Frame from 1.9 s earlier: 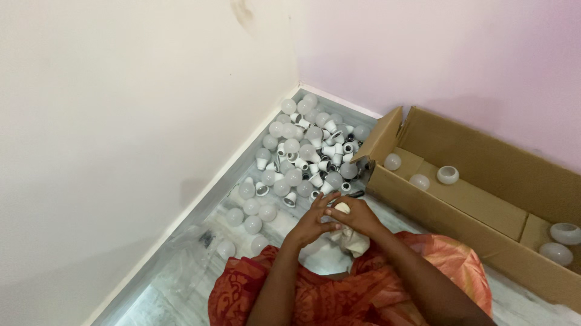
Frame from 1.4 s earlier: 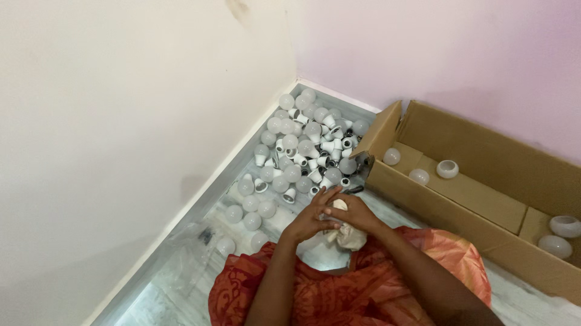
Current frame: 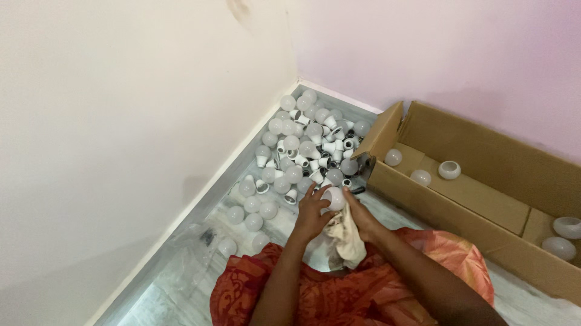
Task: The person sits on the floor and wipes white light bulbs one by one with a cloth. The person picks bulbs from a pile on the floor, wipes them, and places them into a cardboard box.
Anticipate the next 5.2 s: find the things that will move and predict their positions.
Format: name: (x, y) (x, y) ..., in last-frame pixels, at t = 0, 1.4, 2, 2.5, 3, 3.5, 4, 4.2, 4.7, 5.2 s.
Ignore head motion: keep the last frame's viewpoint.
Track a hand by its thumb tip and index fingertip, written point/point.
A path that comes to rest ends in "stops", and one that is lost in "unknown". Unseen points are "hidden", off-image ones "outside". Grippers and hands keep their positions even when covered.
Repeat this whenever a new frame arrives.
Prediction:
cream wiping cloth: (347, 237) (348, 243) (346, 244) (344, 242) (344, 240) (338, 234) (336, 220) (340, 214) (337, 215) (332, 217)
white bulb dome: (333, 198) (401, 155) (454, 195) stops
white bulb dome: (269, 210) (269, 210) (269, 210) (269, 210) (269, 210) (262, 198) (296, 196) (319, 194) stops
left hand: (338, 219)/(332, 213) (406, 166)/(394, 140) outside outside (287, 195)/(288, 194) (271, 213)/(266, 202) (300, 199)/(290, 188) (325, 207)/(315, 184) (328, 212)/(322, 187) (323, 201)/(319, 182)
right hand: (344, 190)/(332, 199) (324, 210)/(326, 210) (327, 221)/(330, 226) (328, 221)/(332, 226) (338, 225)/(329, 210) (335, 222)/(328, 211) (337, 202)/(337, 191) (340, 194)/(339, 184) (342, 195)/(335, 182) (329, 199)/(329, 176)

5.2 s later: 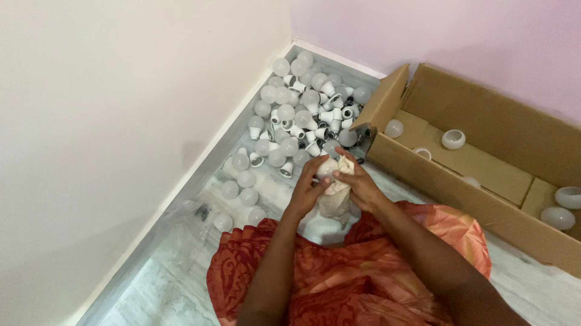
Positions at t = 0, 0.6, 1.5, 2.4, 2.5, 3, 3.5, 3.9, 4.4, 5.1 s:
cream wiping cloth: (337, 193) (338, 196) (343, 190) (341, 195) (340, 193) (337, 202) (340, 204) (342, 200) (343, 195) (345, 207)
left hand: (328, 177)/(325, 157) (330, 184)/(331, 165) (319, 170)/(322, 175) (332, 186)/(333, 164) (327, 177)/(328, 163) (331, 177)/(329, 159) (337, 187)/(335, 160) (332, 177)/(332, 162) (330, 169)/(336, 157) (339, 193)/(343, 162)
right hand: (335, 174)/(334, 150) (338, 173)/(343, 147) (335, 179)/(343, 142) (342, 174)/(344, 147) (336, 185)/(341, 149) (334, 185)/(344, 148) (339, 187)/(349, 148) (339, 187)/(346, 150) (343, 179)/(349, 148) (344, 184)/(352, 147)

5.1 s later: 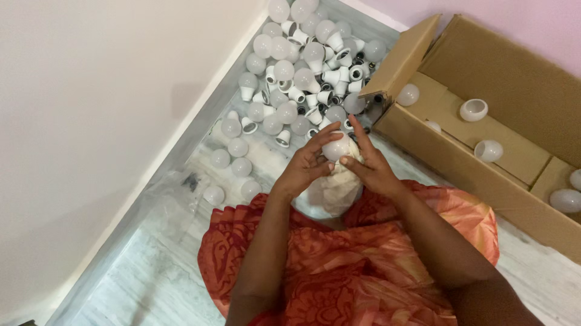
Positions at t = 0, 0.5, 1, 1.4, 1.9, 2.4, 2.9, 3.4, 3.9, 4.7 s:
cream wiping cloth: (340, 184) (341, 177) (343, 185) (342, 186) (341, 184) (340, 182) (340, 180) (339, 183) (341, 184) (323, 180)
left hand: (335, 170)/(341, 135) (324, 142)/(332, 145) (322, 146)/(328, 141) (331, 160)/(328, 135) (328, 153)/(329, 140) (326, 150)/(328, 143) (320, 140)/(330, 141) (322, 141)/(328, 141) (328, 146)/(334, 137) (317, 143)/(325, 141)
right hand: (341, 158)/(352, 115) (334, 166)/(334, 126) (332, 170)/(327, 137) (335, 164)/(336, 129) (335, 164)/(334, 130) (331, 167)/(327, 135) (328, 169)/(327, 133) (331, 172)/(326, 136) (332, 169)/(333, 125) (326, 172)/(337, 126)

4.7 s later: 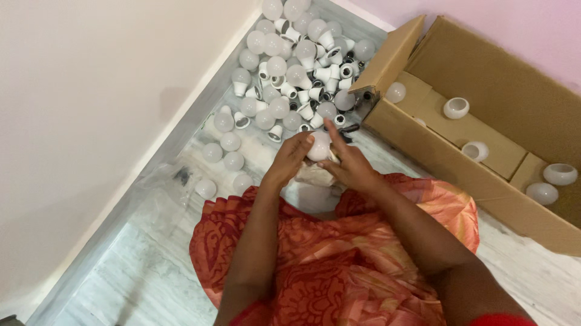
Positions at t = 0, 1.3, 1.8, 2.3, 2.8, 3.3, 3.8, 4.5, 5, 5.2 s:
cream wiping cloth: (316, 173) (312, 139) (330, 164) (331, 173) (335, 170) (326, 164) (338, 169) (336, 170) (334, 178) (338, 173)
white bulb dome: (319, 146) hidden (339, 151) (343, 152) (336, 158) (324, 158) (336, 162) stops
left hand: (311, 137)/(319, 135) (318, 145)/(320, 135) (336, 155)/(340, 148) (339, 168)/(343, 157) (337, 174)/(339, 155) (335, 173)/(335, 157) (336, 177)/(338, 168) stops
right hand: (319, 165)/(330, 120) (322, 152)/(317, 140) (347, 128)/(334, 123) (344, 128)/(331, 131) (335, 134)/(328, 139) (332, 142)/(330, 138) (330, 138)/(323, 145) stops

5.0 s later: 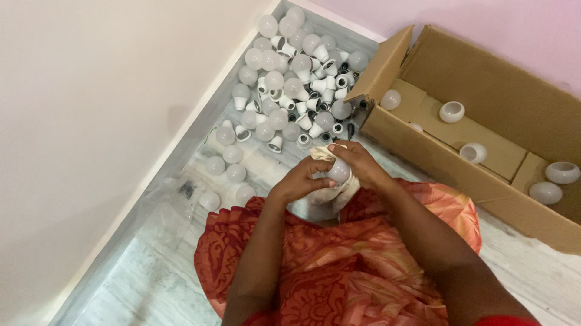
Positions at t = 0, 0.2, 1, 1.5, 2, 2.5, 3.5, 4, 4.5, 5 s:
cream wiping cloth: (336, 187) (339, 182) (342, 184) (341, 187) (342, 144) (345, 174) (344, 182) (341, 171) (332, 184) (326, 182)
white bulb dome: (338, 170) (335, 172) (337, 174) (343, 168) (346, 157) (341, 164) (343, 166) (337, 159) (321, 159) (314, 158)
left hand: (336, 186)/(338, 177) (337, 183)/(338, 175) (337, 187)/(336, 178) (340, 186)/(344, 178) (350, 175)/(347, 168) (342, 182)/(339, 172) (344, 186)/(346, 176) (341, 176)/(339, 166) (312, 147)/(318, 147) (302, 142)/(315, 146)
right hand: (331, 149)/(326, 155) (329, 151)/(325, 154) (329, 151)/(324, 157) (340, 141)/(325, 151) (361, 129)/(340, 132) (334, 145)/(326, 145) (335, 146)/(325, 151) (350, 136)/(336, 131) (336, 147)/(328, 150) (323, 171)/(324, 131)

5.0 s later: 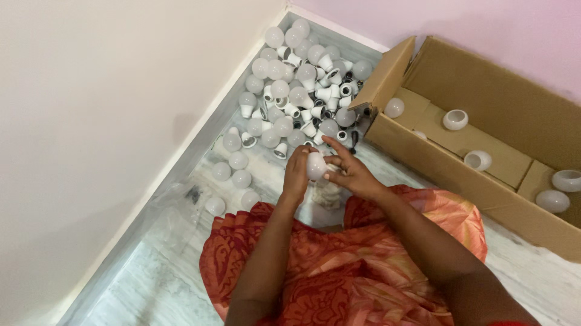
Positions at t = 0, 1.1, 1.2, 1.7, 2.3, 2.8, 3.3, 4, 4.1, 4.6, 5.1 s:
cream wiping cloth: (328, 190) (332, 196) (336, 187) (332, 185) (325, 195) (334, 186) (339, 184) (336, 186) (336, 188) (330, 188) (338, 183)
white bulb dome: (316, 166) (319, 169) (323, 164) (324, 158) (320, 160) (325, 160) (326, 158) (324, 158) (325, 158) (322, 154) (325, 152)
left hand: (304, 150)/(317, 154) (307, 148)/(323, 154) (309, 150)/(323, 148) (310, 149)/(323, 143) (314, 150)/(322, 145) (320, 153)/(325, 144) (321, 152)/(327, 143) (320, 153)/(326, 147) (318, 150)/(327, 149) (324, 159)/(321, 140) (330, 170)/(325, 140)
right hand: (325, 178)/(326, 139) (325, 181)/(317, 149) (328, 171)/(327, 138) (329, 165)/(331, 134) (324, 178)/(327, 138) (330, 174)/(327, 140) (332, 169)/(331, 139) (329, 165)/(329, 133) (325, 169)/(327, 135) (325, 173)/(327, 133) (333, 165)/(333, 130)

